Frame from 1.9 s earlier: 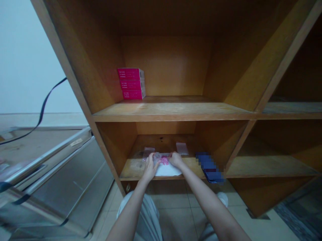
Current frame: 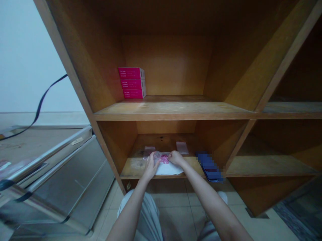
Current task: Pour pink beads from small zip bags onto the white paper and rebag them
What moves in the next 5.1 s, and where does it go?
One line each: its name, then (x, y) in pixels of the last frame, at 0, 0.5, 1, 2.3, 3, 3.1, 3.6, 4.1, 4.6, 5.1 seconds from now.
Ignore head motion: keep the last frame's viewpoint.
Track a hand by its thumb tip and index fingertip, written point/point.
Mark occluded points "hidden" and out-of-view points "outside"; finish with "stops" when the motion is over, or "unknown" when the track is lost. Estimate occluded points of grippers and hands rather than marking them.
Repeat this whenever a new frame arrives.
right hand: (170, 158)/(169, 161) (168, 158)/(169, 159) (159, 150)/(159, 153) (164, 150)/(164, 150) (169, 159)/(169, 163) (170, 159)/(170, 164) (170, 158)/(168, 159) (160, 150)/(159, 154) (170, 159)/(169, 164) (167, 150)/(166, 150)

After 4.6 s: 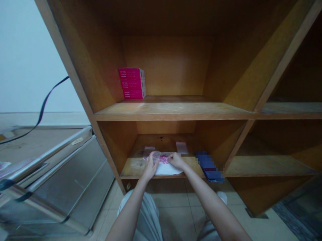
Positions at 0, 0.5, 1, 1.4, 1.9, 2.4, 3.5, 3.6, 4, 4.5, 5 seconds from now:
small clear zip bag: (156, 157) (156, 157) (156, 156) (156, 157) (156, 157) (156, 157) (155, 158) (155, 158) (155, 157) (161, 155) (163, 152)
left hand: (158, 160)/(156, 152) (158, 160)/(156, 152) (158, 160)/(156, 153) (158, 160)/(155, 152) (158, 160)/(156, 153) (158, 160)/(156, 152) (158, 160)/(155, 152) (158, 160)/(155, 152) (160, 159)/(153, 150) (158, 148)/(159, 147) (159, 145)/(160, 144)
right hand: (170, 159)/(169, 164) (167, 150)/(166, 150) (167, 155)/(164, 157) (171, 162)/(169, 164) (160, 149)/(160, 152) (169, 163)/(168, 164) (157, 155)/(157, 161) (156, 155)/(157, 160) (159, 153)/(160, 156) (164, 148)/(164, 148) (167, 144)/(166, 146)

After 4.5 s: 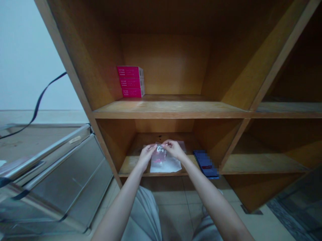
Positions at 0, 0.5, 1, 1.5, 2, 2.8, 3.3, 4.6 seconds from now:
left hand: (156, 146)/(157, 145) (158, 143)/(158, 142) (158, 145)/(159, 144) (163, 146)/(163, 145) (163, 147)/(163, 147) (162, 149)/(162, 150) (162, 150)/(160, 152) (161, 149)/(158, 141)

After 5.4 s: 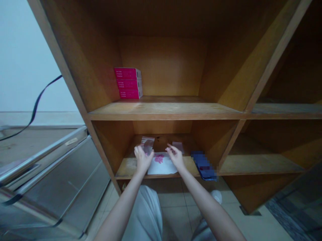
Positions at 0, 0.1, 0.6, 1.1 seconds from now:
right hand: (168, 149)/(167, 145) (171, 152)/(169, 148) (172, 156)/(170, 153) (174, 156)/(171, 154)

